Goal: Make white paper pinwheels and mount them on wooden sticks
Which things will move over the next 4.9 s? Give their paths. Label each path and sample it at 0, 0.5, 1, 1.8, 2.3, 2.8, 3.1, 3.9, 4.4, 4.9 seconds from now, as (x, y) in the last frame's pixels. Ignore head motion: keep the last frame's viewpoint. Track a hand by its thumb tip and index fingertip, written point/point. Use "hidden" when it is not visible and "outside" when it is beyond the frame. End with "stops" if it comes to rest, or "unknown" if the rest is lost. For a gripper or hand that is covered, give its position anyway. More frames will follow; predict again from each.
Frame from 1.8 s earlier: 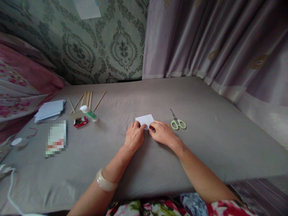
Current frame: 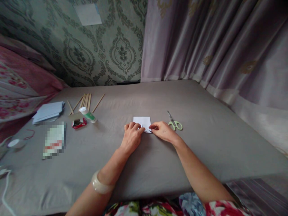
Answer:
left hand: (142, 131)/(146, 131) (140, 130)/(143, 130) (139, 129)/(142, 127) (141, 130)/(142, 130) (141, 130)/(142, 130) (141, 130)/(143, 130) (141, 130)/(143, 130) (140, 130)/(144, 129) (140, 131)/(144, 130) (134, 126)/(138, 125)
right hand: (152, 130)/(148, 129) (148, 129)/(146, 128) (143, 134)/(143, 134) (145, 129)/(143, 128) (146, 128)/(145, 126) (146, 127)/(146, 125) (146, 127)/(145, 125) (146, 127)/(143, 127) (146, 129)/(144, 129) (147, 128)/(144, 131)

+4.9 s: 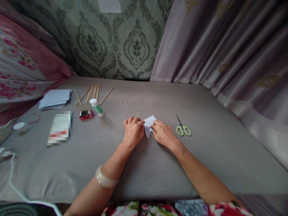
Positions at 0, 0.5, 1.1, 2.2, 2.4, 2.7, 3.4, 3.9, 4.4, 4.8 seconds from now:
left hand: (143, 125)/(146, 124) (143, 126)/(146, 124) (143, 125)/(145, 124) (137, 124)/(140, 122) (137, 122)/(141, 121) (139, 120)/(142, 119) (146, 128)/(148, 128) stops

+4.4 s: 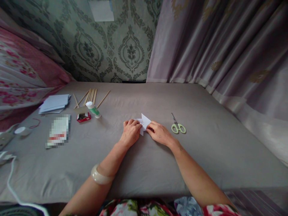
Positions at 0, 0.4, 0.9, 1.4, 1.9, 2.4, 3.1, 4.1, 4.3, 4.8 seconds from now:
left hand: (141, 128)/(143, 129) (140, 128)/(142, 128) (140, 128)/(143, 129) (140, 129)/(144, 129) (140, 130)/(145, 130) (140, 130)/(145, 130) (139, 130)/(144, 130) (139, 128)/(143, 129) (135, 124)/(140, 124) (137, 126)/(137, 127)
right hand: (147, 130)/(146, 131) (148, 127)/(147, 129) (147, 126)/(147, 127) (147, 126)/(147, 128) (147, 126)/(147, 128) (147, 126)/(147, 128) (148, 126)/(145, 125) (147, 127)/(143, 128) stops

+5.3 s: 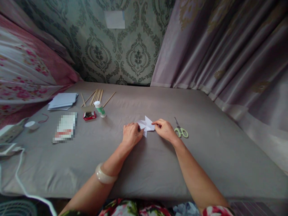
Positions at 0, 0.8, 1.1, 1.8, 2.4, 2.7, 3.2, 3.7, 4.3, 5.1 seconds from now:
left hand: (143, 130)/(139, 131) (137, 126)/(137, 127) (134, 124)/(136, 123) (136, 126)/(137, 125) (138, 128)/(138, 128) (138, 128)/(138, 127) (139, 127)/(139, 125) (142, 130)/(144, 130) (142, 131)/(145, 132) (141, 134)/(143, 135)
right hand: (156, 126)/(151, 125) (158, 130)/(152, 124) (156, 131)/(150, 125) (150, 130)/(148, 129) (147, 129)/(146, 130) (147, 129)/(146, 127) (147, 129)/(146, 127) (148, 129)/(147, 128) (150, 129)/(146, 127) (148, 131)/(144, 131)

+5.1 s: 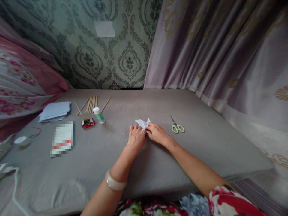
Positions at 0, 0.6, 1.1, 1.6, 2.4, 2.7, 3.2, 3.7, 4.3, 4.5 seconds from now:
left hand: (143, 134)/(145, 135) (143, 134)/(145, 136) (143, 133)/(144, 134) (137, 128)/(137, 130) (137, 128)/(137, 129) (137, 126)/(137, 127) (145, 129)/(145, 130) stops
right hand: (149, 131)/(145, 131) (148, 130)/(146, 132) (148, 129)/(147, 132) (157, 123)/(152, 122) (157, 128)/(152, 125) (155, 129)/(150, 128) (152, 130)/(149, 131) (149, 133)/(148, 134) (149, 130)/(147, 129) (149, 129)/(147, 129)

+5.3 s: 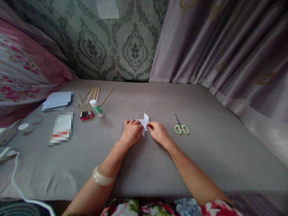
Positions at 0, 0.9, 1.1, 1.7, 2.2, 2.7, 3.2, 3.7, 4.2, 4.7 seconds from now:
left hand: (143, 128)/(143, 131) (143, 130)/(145, 131) (143, 130)/(143, 132) (141, 129)/(144, 128) (141, 126)/(144, 128) (142, 125)/(145, 128) (136, 124)/(142, 124) (125, 120)/(131, 119) stops

